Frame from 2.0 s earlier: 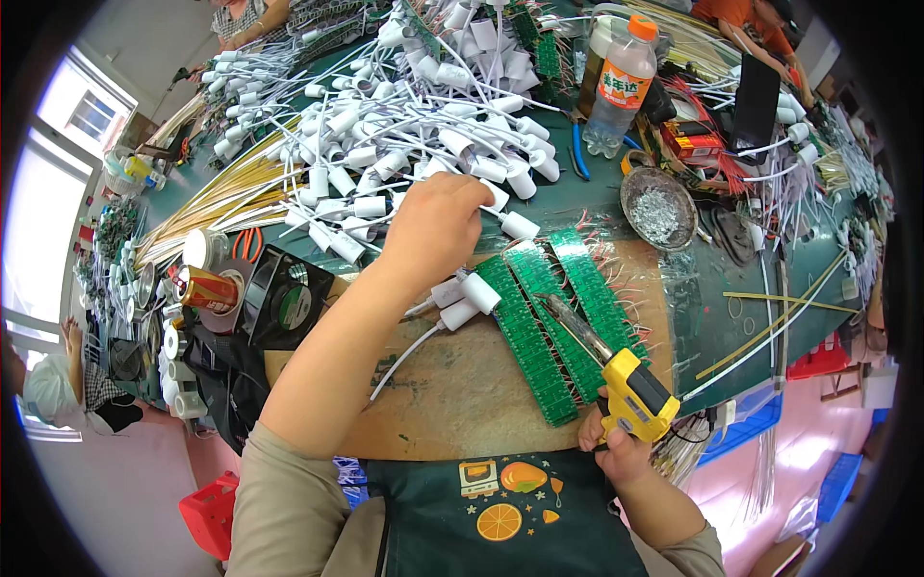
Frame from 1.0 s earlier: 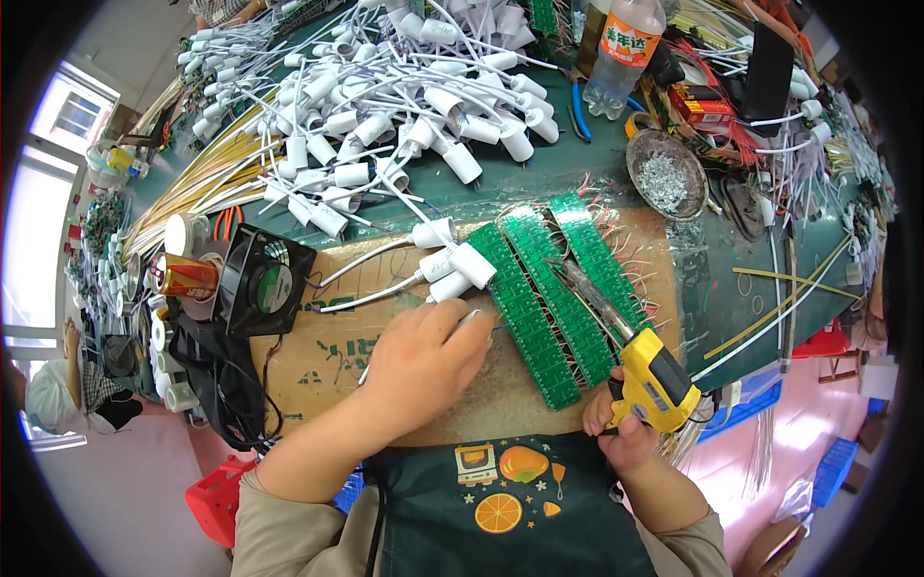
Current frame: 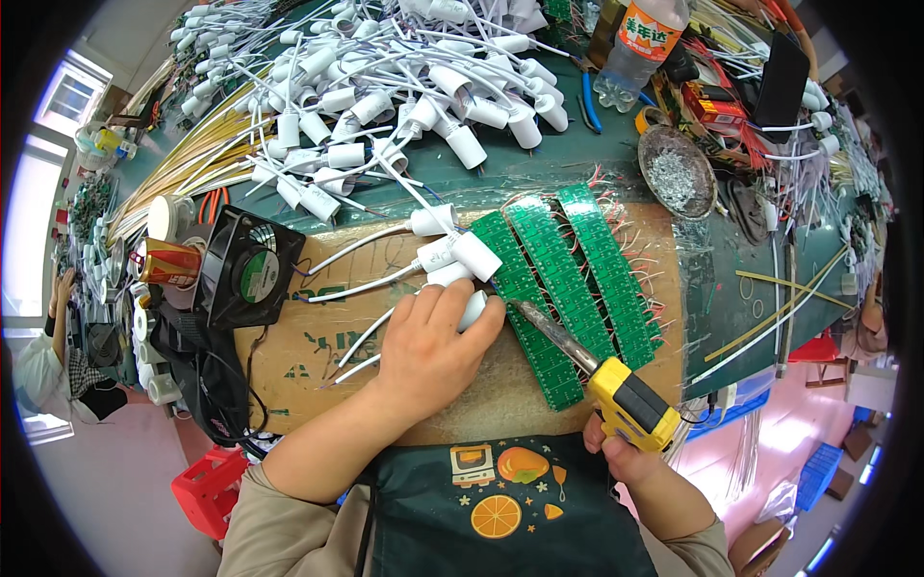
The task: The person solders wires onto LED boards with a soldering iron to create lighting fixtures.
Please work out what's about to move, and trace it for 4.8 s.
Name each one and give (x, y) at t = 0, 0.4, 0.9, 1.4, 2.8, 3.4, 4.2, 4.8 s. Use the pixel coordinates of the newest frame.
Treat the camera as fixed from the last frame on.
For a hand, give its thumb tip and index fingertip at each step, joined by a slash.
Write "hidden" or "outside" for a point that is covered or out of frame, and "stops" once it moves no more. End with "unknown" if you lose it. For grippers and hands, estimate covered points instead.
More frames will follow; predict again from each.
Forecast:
yellow soldering gun: (624, 397) (624, 394) (633, 394) (635, 395) (629, 396) (629, 391) (650, 386) (650, 379)
left hand: (477, 327)/(496, 303) (476, 326)/(495, 303) (478, 325)/(495, 304) (478, 325)/(495, 304) (475, 326)/(496, 305) (476, 326)/(495, 305) (479, 326)/(498, 305) (353, 174)/(352, 162)
right hand: (596, 442)/(594, 431) (592, 449)/(590, 401) (616, 443)/(602, 433) (618, 445)/(602, 432) (606, 444)/(595, 437) (614, 446)/(595, 396) (626, 443)/(605, 389) (627, 433)/(612, 369)

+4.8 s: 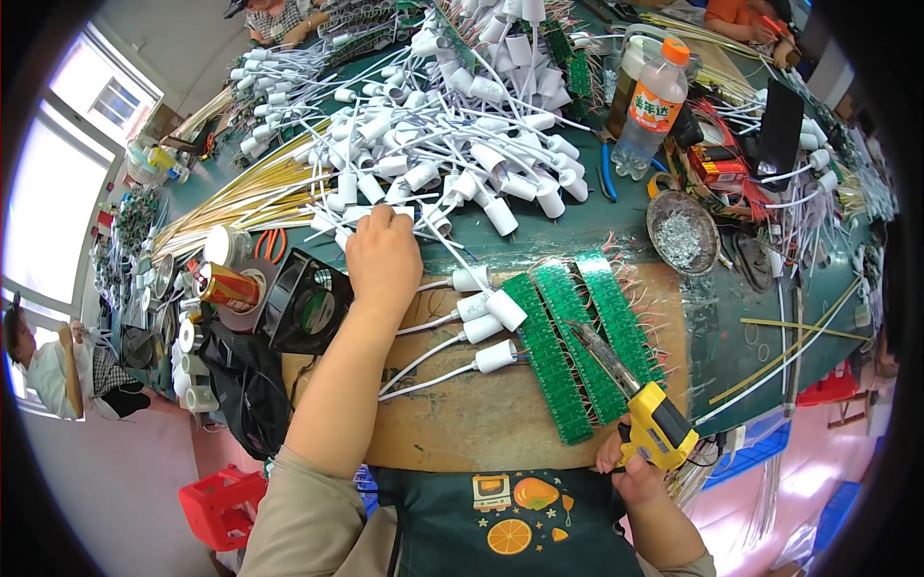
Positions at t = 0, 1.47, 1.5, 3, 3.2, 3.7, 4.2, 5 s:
yellow soldering gun: (655, 418) (669, 417) (669, 418) (638, 432) (638, 432) (636, 430) (694, 404) (749, 328)
white lamp socket with cord: (400, 215) (496, 428) (495, 427) hidden hidden hidden hidden hidden
left hand: (404, 231)/(404, 220) (496, 443)/(505, 416) (498, 434)/(505, 407) (513, 367)/(525, 351) stops
right hand: (632, 464)/(622, 410) (643, 461)/(629, 410) (642, 461)/(628, 409) (609, 474)/(606, 463) (606, 479)/(604, 441) (608, 476)/(605, 441) (671, 447)/(660, 399) (728, 357)/(718, 331)

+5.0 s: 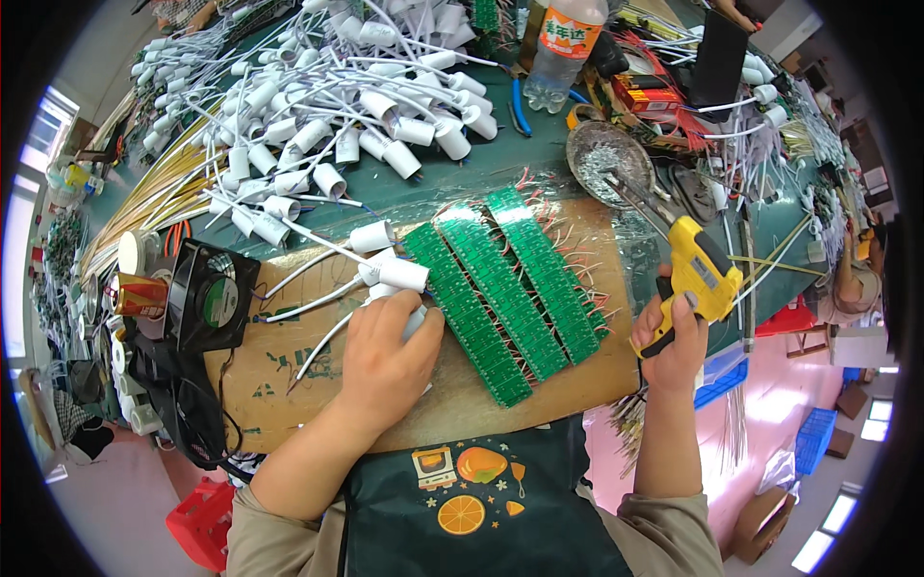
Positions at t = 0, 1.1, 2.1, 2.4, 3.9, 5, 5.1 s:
yellow soldering gun: (697, 264) (632, 356) (612, 387) (604, 403) stops
white lamp socket with cord: hidden (417, 389) (421, 340) (438, 349) (441, 352) hidden hidden
left hand: (430, 334)/(436, 314) (425, 383)/(423, 354) (436, 345)/(435, 336) (446, 337)/(437, 335) (445, 336)/(438, 335) unknown
right hand: (676, 297)/(662, 269) (608, 408)/(590, 348) (589, 444)/(573, 378) (581, 453)/(563, 409) (576, 443)/(563, 430) (578, 448)/(559, 403) (586, 448)/(564, 402)

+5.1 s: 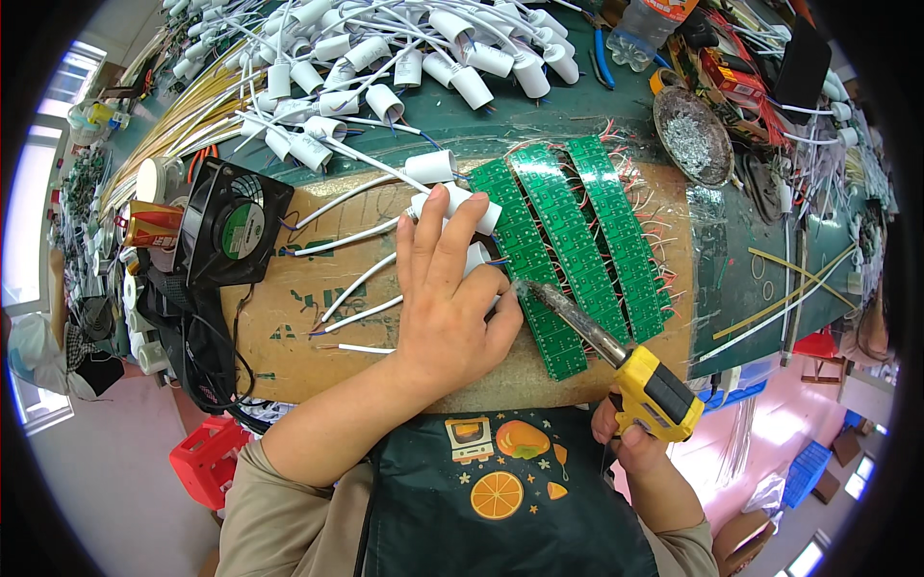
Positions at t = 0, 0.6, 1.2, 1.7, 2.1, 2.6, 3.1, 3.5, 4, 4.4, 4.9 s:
yellow soldering gun: (650, 387) (686, 365) (690, 360) (685, 357) (681, 356) (681, 354) (688, 353) (690, 355) (693, 356) (688, 359) (647, 400)
white lamp socket with cord: hidden (489, 305) (488, 307) (484, 299) (515, 246) stops
white lamp socket with cord: hidden hidden hidden hidden hidden hidden (482, 299) (464, 357) (461, 340) (473, 320) (482, 300)
right hand: (628, 437)/(608, 382) (654, 412)/(642, 345) (660, 411)/(642, 341) (656, 407)/(644, 339) (655, 405)/(641, 338) (647, 403)/(639, 344) (659, 401)/(645, 337) (660, 402)/(646, 335) (661, 403)/(645, 337) (657, 410)/(641, 342) (617, 444)/(605, 424)

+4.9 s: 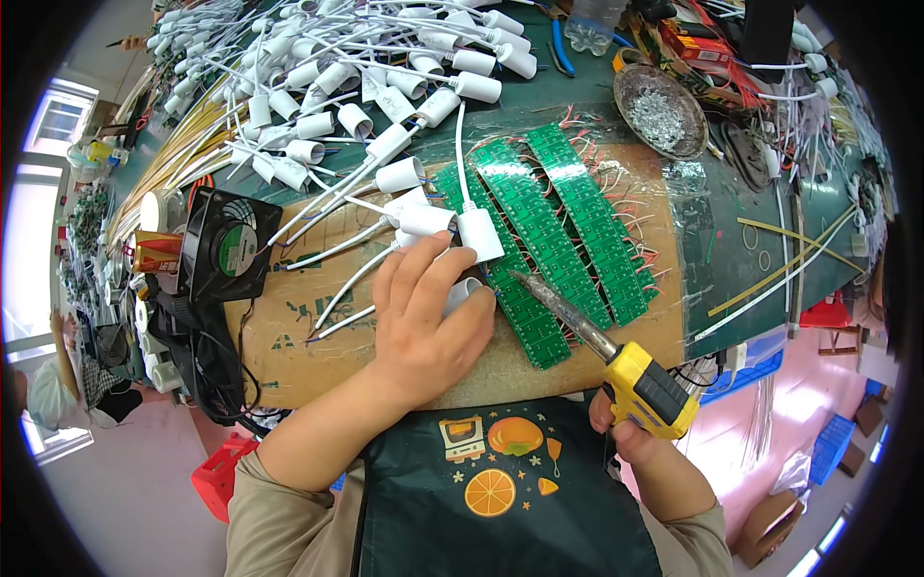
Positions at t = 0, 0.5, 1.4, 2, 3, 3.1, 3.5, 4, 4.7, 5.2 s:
yellow soldering gun: (642, 384) (640, 385) (639, 385) (643, 387) (679, 372) (687, 362) (696, 328) (696, 324) (697, 327) (693, 340)
white lamp socket with cord: (437, 107) (437, 107) (437, 107) (437, 107) (437, 107) (437, 107) (437, 107) (437, 107) (407, 49) (462, 334)
left hand: (476, 307)/(484, 293) (478, 310)/(486, 297) (480, 310)/(485, 298) (480, 311)/(485, 298) (481, 309)/(485, 296) (480, 309)/(484, 297) (482, 311)/(485, 299) (423, 206)/(412, 175) (380, 86)/(419, 12) (471, 343)/(485, 328)
right hand: (612, 432)/(602, 412) (603, 431)/(600, 417) (606, 431)/(596, 408) (615, 435)/(602, 398) (650, 427)/(632, 355) (656, 417)/(637, 343) (669, 382)/(647, 316) (669, 375)/(645, 311) (668, 377)/(645, 312) (665, 393)/(641, 322)

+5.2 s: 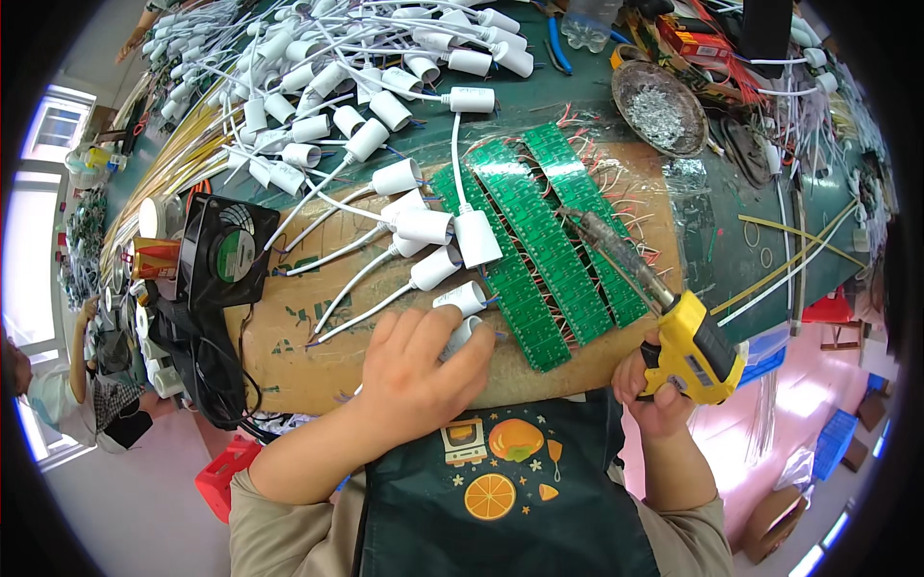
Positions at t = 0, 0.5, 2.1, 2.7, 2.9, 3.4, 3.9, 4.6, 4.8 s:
yellow soldering gun: (694, 340) (653, 394) (648, 406) (648, 402) (647, 401) (689, 376) (719, 319) stops
white lamp socket with cord: (461, 338) hidden hidden hidden hidden hidden (483, 350) (475, 338) (475, 338)
white lamp socket with cord: (367, 138) (367, 138) (367, 138) (367, 138) (367, 138) (367, 138) (367, 138) (347, 127) (378, 234)
left hand: (470, 346)/(483, 332) (482, 328)/(484, 322) (488, 326)/(484, 323) (489, 329)/(485, 324) (489, 328)/(485, 322) (489, 328)/(487, 320) (492, 330)/(485, 317) (363, 154)/(359, 118) (386, 244)/(392, 204)
right hand: (666, 394)/(642, 322) (618, 443)/(612, 399) (620, 450)/(615, 419) (619, 449)/(608, 409) (619, 455)/(605, 403) (661, 430)/(640, 356) (692, 371)/(668, 304) (690, 358)/(668, 298) (689, 360)/(666, 299)

